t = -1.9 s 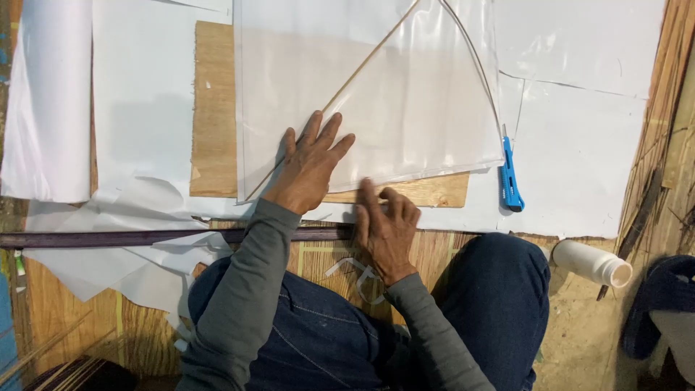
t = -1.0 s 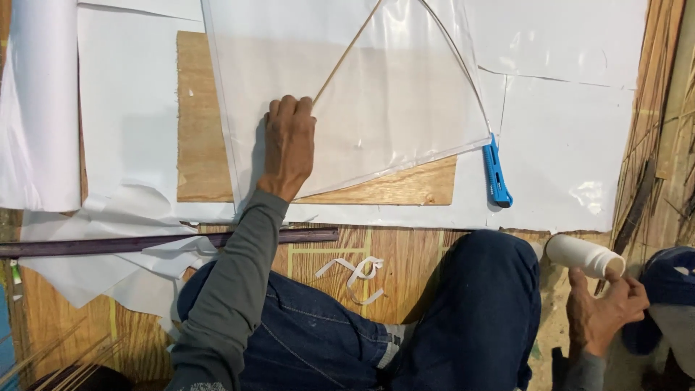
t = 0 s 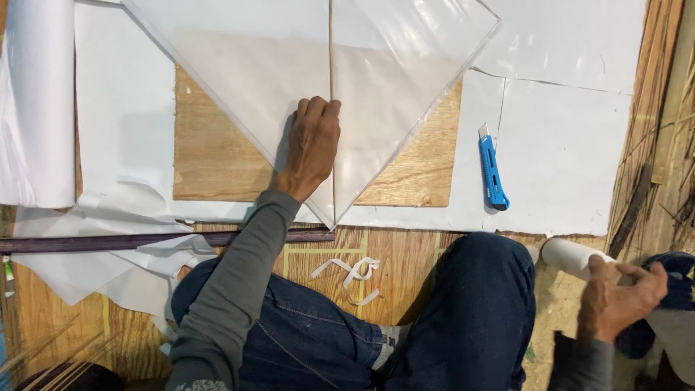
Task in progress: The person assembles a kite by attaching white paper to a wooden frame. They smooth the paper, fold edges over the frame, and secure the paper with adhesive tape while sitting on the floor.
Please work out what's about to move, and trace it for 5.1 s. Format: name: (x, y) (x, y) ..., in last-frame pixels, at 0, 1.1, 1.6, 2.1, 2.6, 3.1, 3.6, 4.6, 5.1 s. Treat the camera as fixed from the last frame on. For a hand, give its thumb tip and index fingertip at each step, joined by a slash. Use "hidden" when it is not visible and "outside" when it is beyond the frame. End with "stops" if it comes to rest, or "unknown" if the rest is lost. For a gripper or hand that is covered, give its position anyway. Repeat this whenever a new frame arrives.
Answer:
left hand: (328, 121)/(337, 108) (360, 186)/(375, 151) (359, 185)/(376, 151) (356, 182)/(375, 149) (357, 182)/(376, 148) (354, 182)/(374, 149) (355, 182)/(375, 150) (333, 167)/(360, 139) (340, 181)/(333, 154)
right hand: (601, 256)/(646, 263) (404, 167)/(407, 141) (387, 176)/(389, 154) (364, 195)/(376, 168) (384, 165)/(403, 138) (329, 241)/(343, 205) (335, 234)/(347, 197) (467, 233)/(484, 221) (575, 269)/(593, 277)

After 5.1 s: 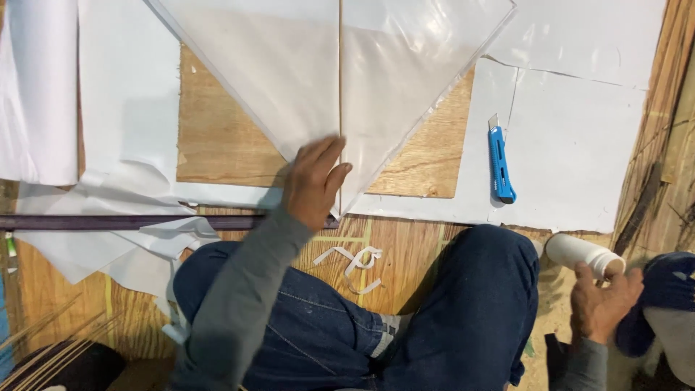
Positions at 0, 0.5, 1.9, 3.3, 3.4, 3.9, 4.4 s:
left hand: (348, 166)/(342, 138) (329, 207)/(328, 206) (345, 198)/(346, 206) (344, 206)/(344, 208) (344, 205)/(343, 209) (343, 200)/(344, 206) (320, 202)/(323, 203)
right hand: (582, 264)/(599, 273) (590, 254)/(636, 261) (354, 230)/(343, 214) (383, 199)/(367, 173) (375, 208)/(357, 184) (354, 231)/(339, 207) (376, 225)/(368, 197)

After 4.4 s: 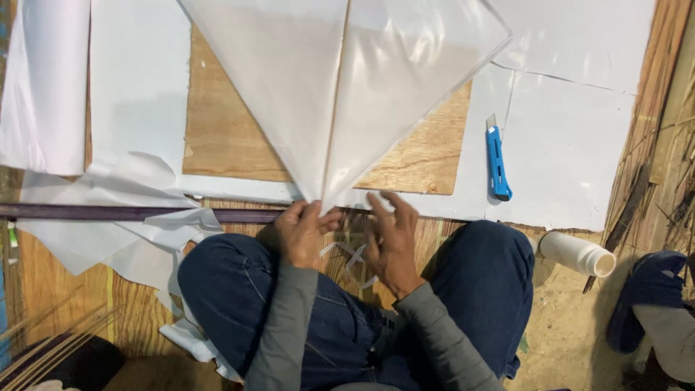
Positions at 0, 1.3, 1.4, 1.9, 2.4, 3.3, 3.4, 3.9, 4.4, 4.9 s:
white translucent kite with wooden frame: (341, 63) (290, 15) (290, 14) (291, 12) (286, 16) (285, 18) (284, 20) stops
left hand: (319, 202)/(322, 203) (382, 135)/(391, 98) (391, 129)/(397, 94) (385, 113)/(389, 98) (382, 111)/(389, 99) (391, 180)/(371, 134) (388, 178)/(365, 131) (381, 170)/(355, 126) (380, 166)/(357, 124) (362, 151)/(345, 110)
right hand: (375, 223)/(367, 195) (433, 116)/(456, 72) (434, 112)/(456, 71) (436, 104)/(452, 72) (434, 100)/(450, 71) (433, 103)/(465, 65) (433, 101)/(465, 65) (433, 101)/(464, 66) (362, 119)/(434, 70) (427, 95)/(482, 76)

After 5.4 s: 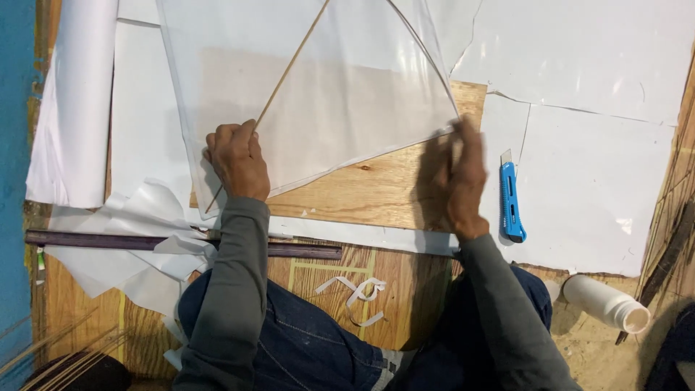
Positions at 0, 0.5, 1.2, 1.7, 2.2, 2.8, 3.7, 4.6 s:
left hand: (255, 134)/(256, 124) (351, 192)/(329, 144) (327, 169)/(326, 146) (322, 171)/(324, 148) (290, 205)/(273, 173) (284, 194)/(274, 172) (272, 213)/(255, 180) (265, 199)/(259, 180)
right hand: (439, 147)/(465, 119) (365, 207)/(355, 171) (358, 198)/(351, 161) (429, 132)/(435, 91) (334, 232)/(316, 197) (308, 236)/(291, 203) (308, 231)/(290, 199) (311, 210)/(305, 168)

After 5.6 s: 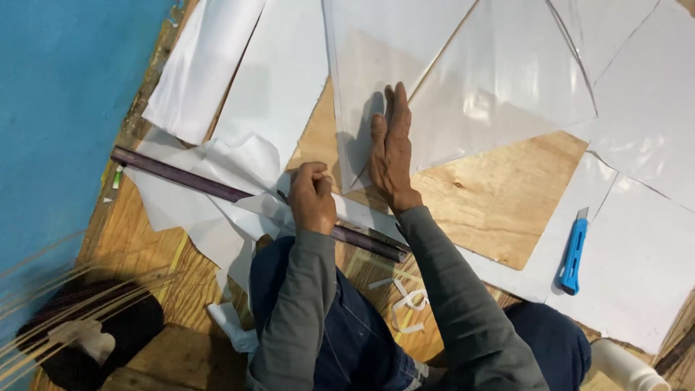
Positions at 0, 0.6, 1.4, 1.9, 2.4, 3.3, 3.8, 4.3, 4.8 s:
white translucent kite with wooden frame: (443, 67) (444, 66) (437, 71) (458, 86) stops
left hand: (322, 179)/(322, 169) (350, 184)/(315, 140) (331, 181)/(306, 142) (418, 222)/(411, 177) (426, 226)/(414, 171) (416, 199)/(400, 159) (414, 197)/(399, 157) (417, 201)/(404, 157) (280, 208)/(220, 167)
right hand: (378, 115)/(401, 83) (380, 120)/(385, 82) (546, 88)/(569, 59) (404, 132)/(417, 94) (546, 108)/(569, 73) (467, 185)/(500, 156) (431, 174)/(470, 148) (429, 231)/(465, 201) (448, 256)/(479, 226)

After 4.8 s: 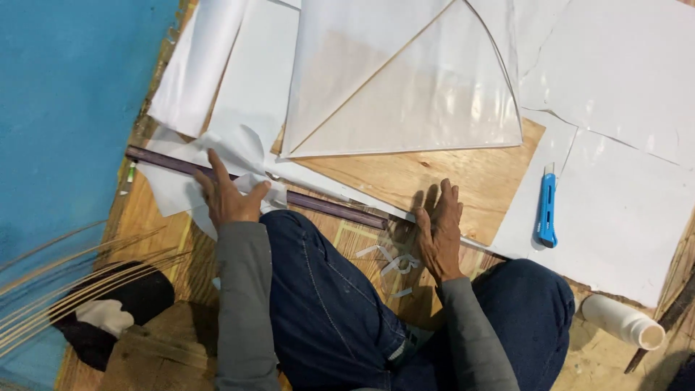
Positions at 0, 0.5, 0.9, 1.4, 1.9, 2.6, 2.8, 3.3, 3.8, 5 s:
white scrap of kite paper: (212, 177) (212, 177) (213, 185) (209, 201) (440, 223) (490, 173) (428, 161) (442, 190) (438, 191) (472, 171)
left hand: (267, 187)/(211, 152) (249, 191)/(197, 181) (237, 198)/(222, 190) (190, 205)/(200, 208) (394, 222)/(402, 204) (426, 160)/(427, 142) (430, 160)/(430, 158) (448, 173)/(462, 170) (389, 184)/(382, 133) (393, 182)/(387, 132)
right hand: (418, 212)/(444, 182) (407, 241)/(434, 208) (397, 255)/(422, 220) (366, 255)/(384, 215) (445, 239)/(453, 223) (553, 159)/(558, 160) (434, 163)/(427, 175) (417, 200)/(446, 169) (440, 213)/(435, 189) (471, 186)/(473, 165)

